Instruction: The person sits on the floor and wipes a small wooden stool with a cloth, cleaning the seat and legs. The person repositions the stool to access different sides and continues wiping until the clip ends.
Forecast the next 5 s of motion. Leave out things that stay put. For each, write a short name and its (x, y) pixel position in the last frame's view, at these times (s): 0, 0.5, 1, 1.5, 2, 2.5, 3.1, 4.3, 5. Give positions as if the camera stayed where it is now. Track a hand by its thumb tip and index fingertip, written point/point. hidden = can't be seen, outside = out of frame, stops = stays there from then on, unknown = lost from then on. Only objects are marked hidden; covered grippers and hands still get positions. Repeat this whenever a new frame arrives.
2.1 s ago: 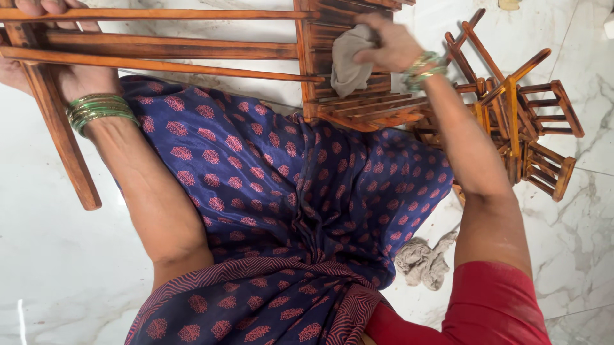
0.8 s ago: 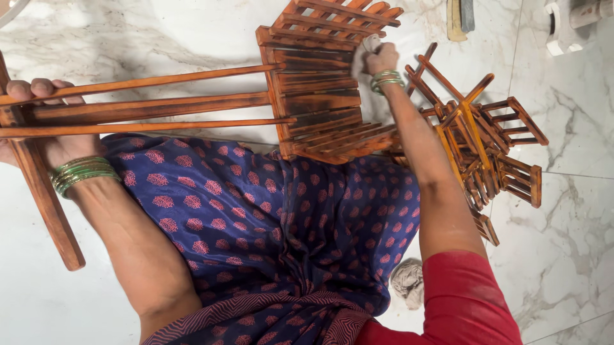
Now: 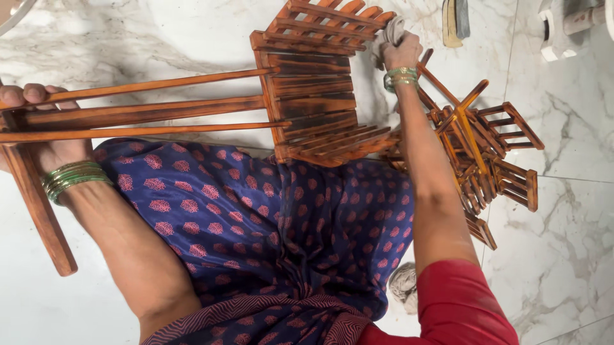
slatted wooden stool with long poles: (297, 98) (298, 96) (295, 95) (285, 89) (274, 87) (279, 85) (288, 87) (288, 90) (282, 100)
grey wiping cloth: (388, 38) (296, 26) (348, 19) (334, 128) (303, 110) (277, 97) (343, 109) (333, 108) (291, 109)
left hand: outside/(11, 115) outside/(10, 91) outside (2, 85)/(30, 63) (252, 122)/(227, 68) (265, 124)/(257, 90) (278, 133)/(270, 118) (282, 136)/(270, 127) (283, 134)/(269, 126)
right hand: (380, 39)/(394, 32) (295, 28)/(306, 7) (359, 25)/(356, 1) (337, 135)/(356, 110) (315, 118)/(320, 94) (284, 103)/(291, 91) (356, 109)/(341, 105) (343, 105)/(330, 102) (296, 111)/(289, 109)

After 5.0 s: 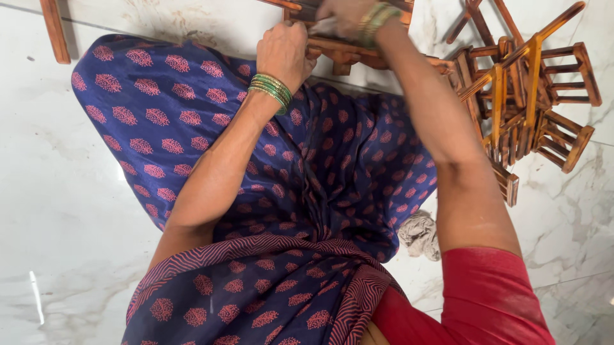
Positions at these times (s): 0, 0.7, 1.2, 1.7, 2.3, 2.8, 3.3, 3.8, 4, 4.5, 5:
slatted wooden stool with long poles: (319, 10) outside outside outside outside outside outside outside outside outside (341, 31)
grey wiping cloth: (324, 25) (306, 3) outside outside outside (366, 5) outside (408, 2) (344, 11) (400, 34) (317, 11)
left hand: (314, 55)/(300, 43) (314, 59)/(301, 45) (307, 67)/(302, 50) (309, 68)/(299, 51) (381, 4)/outside outside (314, 73)/(312, 53) (310, 76)/(308, 57) (309, 75)/(309, 55) (311, 72)/(307, 56) (314, 60)/(305, 28)
right hand: (330, 28)/(322, 26) (310, 2)/outside outside outside outside (373, 7)/outside outside (409, 14)/outside (338, 13)/(342, 7) (412, 44)/(401, 40) (324, 6)/(327, 7)

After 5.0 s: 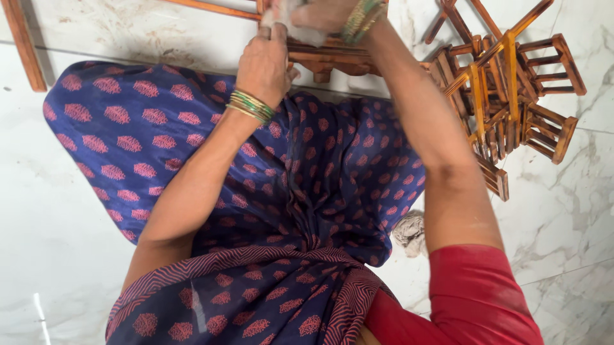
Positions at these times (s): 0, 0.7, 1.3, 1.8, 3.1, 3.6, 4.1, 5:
slatted wooden stool with long poles: (317, 40) (317, 43) (313, 6) (317, 4) outside outside stops
grey wiping cloth: (293, 21) (287, 24) (407, 43) (393, 45) (385, 64) (375, 50) (354, 43) (352, 41)
left hand: (292, 70)/(280, 39) (292, 63)/(283, 40) (294, 63)/(279, 41) (278, 33)/(265, 22) (280, 3)/outside (275, 8)/outside (278, 6)/outside (283, 2)/outside
right hand: (299, 17)/(303, 17) (285, 28)/(286, 26) (410, 51)/(410, 33) (408, 47)/(393, 30) (387, 74)/(403, 64) (380, 46)/(385, 38) (356, 49)/(364, 37) (341, 42)/(359, 28)

